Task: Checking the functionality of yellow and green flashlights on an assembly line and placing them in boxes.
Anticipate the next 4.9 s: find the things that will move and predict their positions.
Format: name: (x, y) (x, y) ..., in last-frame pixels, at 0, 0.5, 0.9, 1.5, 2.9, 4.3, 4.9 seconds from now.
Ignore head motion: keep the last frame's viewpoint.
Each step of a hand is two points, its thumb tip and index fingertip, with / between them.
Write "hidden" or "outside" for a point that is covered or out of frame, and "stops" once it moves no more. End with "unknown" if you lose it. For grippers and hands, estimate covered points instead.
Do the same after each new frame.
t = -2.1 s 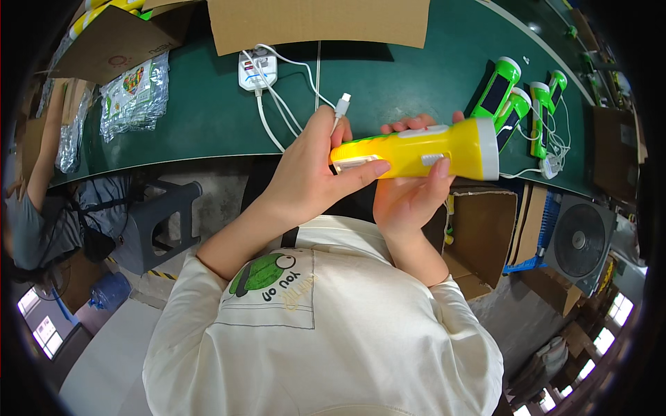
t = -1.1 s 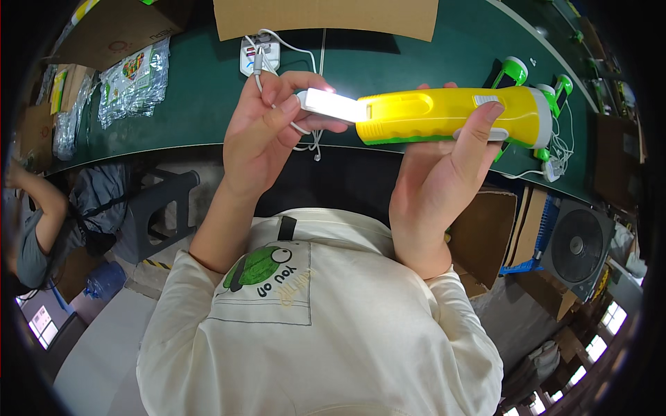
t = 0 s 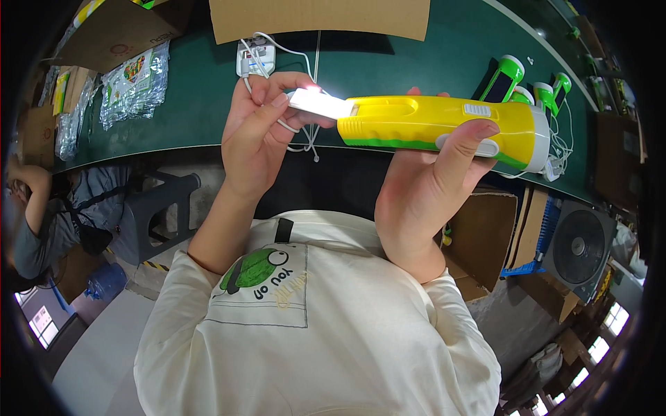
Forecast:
yellow and green flashlight: (444, 127) (428, 110) (396, 112) (351, 131) outside outside outside
white charging cable: (273, 109) (297, 105) (309, 75) (299, 76) (267, 122) (262, 127) (273, 109)
left hand: (276, 97)/(265, 93) (338, 152)/(293, 117) (371, 163)/(343, 118) (305, 102)/(315, 131) (197, 77)/(204, 107) (196, 103)/(214, 122) (201, 72)/(220, 93)
right hand: (504, 136)/(488, 102) (472, 121)/(434, 77) (441, 106)/(388, 78) (381, 101)/(332, 107) (351, 1)/outside outside outside

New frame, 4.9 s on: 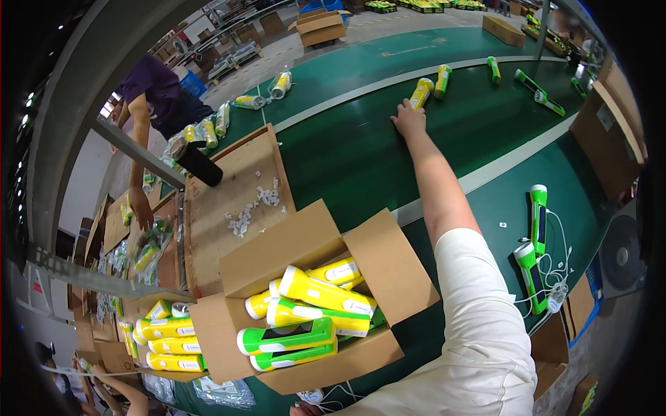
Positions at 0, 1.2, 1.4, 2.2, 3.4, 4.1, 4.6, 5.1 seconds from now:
yellow and green flashlight: (419, 97) outside outside outside outside outside outside outside
white charging cable: (331, 396) (330, 405) (331, 406) (338, 412) (338, 409) outside (325, 407) outside
left hand: (273, 389)/(292, 393) (285, 400)/(301, 403) (285, 400)/(300, 404) (297, 406)/(310, 408) outside/(352, 410) outside outside/(354, 415) outside
right hand: (397, 115)/(400, 107) (440, 386)/(421, 375) (400, 405)/(387, 395) (395, 401)/(371, 406) (414, 408)/(411, 382) (427, 403)/(413, 376) (386, 413)/(373, 400) (381, 409)/(353, 404)

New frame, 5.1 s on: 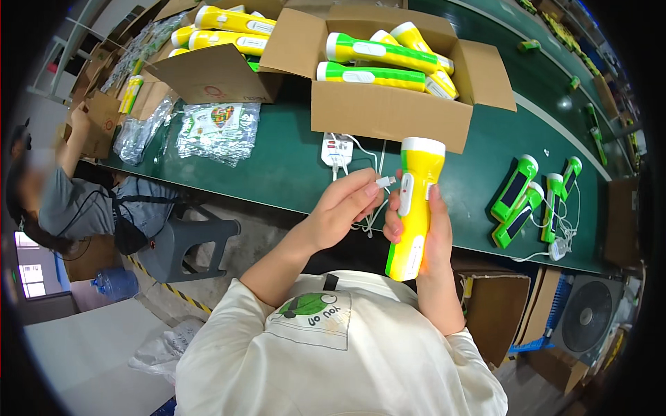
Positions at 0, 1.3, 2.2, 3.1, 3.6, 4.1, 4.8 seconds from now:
yellow and green flashlight: (413, 208) (405, 226) (409, 216) (464, 53) (451, 61) stops
white charging cable: (373, 172) (366, 185) (376, 172) (334, 203) (335, 204) (337, 204) (343, 200)
left hand: (371, 184)/(372, 206) (378, 204)/(361, 218) (392, 192)/(383, 207) (291, 145)/(301, 164) (292, 152)/(301, 172) (296, 160)/(304, 179) (293, 172)/(300, 192)
right hand: (440, 183)/(399, 175) (423, 200)/(391, 203) (438, 189)/(394, 197) (466, 40)/(470, 37) (447, 53)/(457, 46) (503, 40)/(510, 31) (506, 44)/(513, 43)

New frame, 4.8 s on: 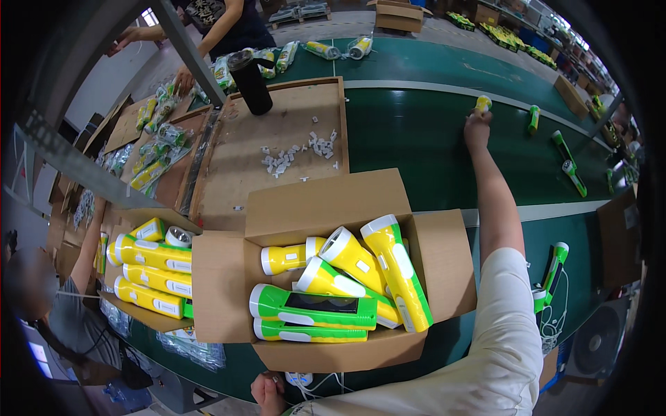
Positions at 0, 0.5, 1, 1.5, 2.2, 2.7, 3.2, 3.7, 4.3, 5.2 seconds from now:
yellow and green flashlight: (481, 110) (544, 183) (417, 390) (373, 409) outside (380, 403) (382, 403) (360, 413) outside outside
white charging cable: (315, 389) (317, 398) (315, 392) (309, 410) outside outside (327, 410) outside (331, 399) outside
left hand: (265, 380)/(276, 385) (279, 367)/(285, 378) (272, 362)/(285, 370) (285, 398)/(297, 401) outside (330, 414)/(335, 413) outside outside outside/(337, 409) (313, 415)/(306, 412)
right hand: (468, 118)/(476, 114) (553, 188)/(530, 181) (434, 388)/(404, 377) (386, 400)/(359, 399) (383, 402)/(353, 405) (393, 383)/(366, 403) (396, 383)/(368, 405) (375, 389)/(348, 404) outside/(385, 395) outside/(422, 395)

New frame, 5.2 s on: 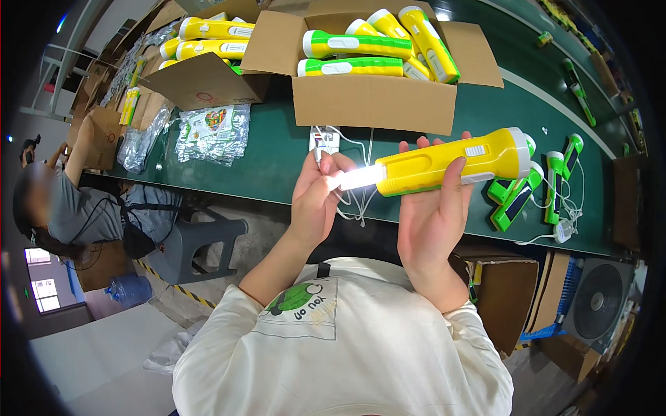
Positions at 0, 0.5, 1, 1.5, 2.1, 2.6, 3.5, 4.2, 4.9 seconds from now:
yellow and green flashlight: (451, 163) (448, 163) (420, 161) (391, 180) (390, 195) (375, 191) (340, 45) (223, 26) hidden
white charging cable: (346, 198) (345, 204) (361, 156) (357, 157) (349, 210) (343, 212) (338, 183) (340, 185) (321, 186)
left hand: (334, 178)/(327, 169) (341, 182)/(321, 174) (396, 207)/(360, 188) (345, 165)/(345, 182) (362, 188)/(350, 192) (352, 176)/(353, 187) (301, 140)/(310, 154) (316, 146)/(319, 162) (295, 144)/(295, 160)
right hand: (470, 163)/(461, 134) (443, 171)/(453, 138) (433, 162)/(413, 147) (415, 167)/(378, 175) (401, 185)/(379, 186) (392, 170)/(361, 189) (324, 64)/(337, 32) (218, 33)/(221, 9) (327, 29)/(327, 23)

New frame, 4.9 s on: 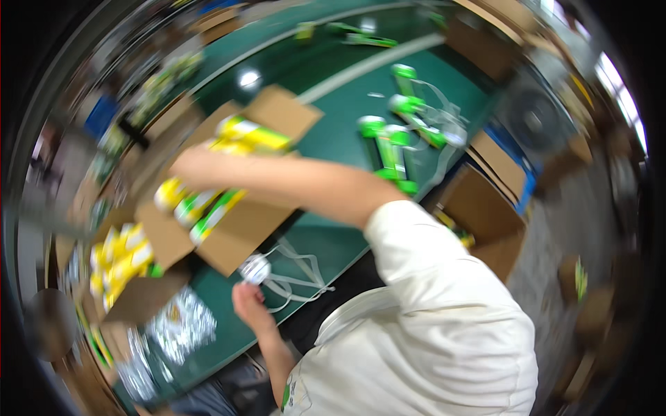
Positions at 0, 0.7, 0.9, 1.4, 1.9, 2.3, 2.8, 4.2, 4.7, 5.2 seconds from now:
white charging cable: (285, 293) (241, 288) (254, 296) (338, 247) (308, 268) (287, 249) (283, 240) hidden hidden hidden
left hand: (242, 284)/(253, 294) (196, 274)/(199, 270) (206, 246)/(198, 237) (319, 237)/(310, 241) (289, 233)/(276, 230) (317, 241)/(312, 236) (316, 251)/(309, 242) (488, 161)/(489, 149) (492, 136)/(489, 125) (493, 132)/(486, 126)
right hand: (189, 186)/(185, 180) (506, 174)/(509, 171) (518, 186)/(521, 183) (451, 198)/(450, 193) (348, 274)/(352, 280) (341, 243)/(329, 258) (352, 233)/(349, 228) (518, 178)/(525, 179) (521, 168)/(528, 175) (521, 169)/(527, 175)

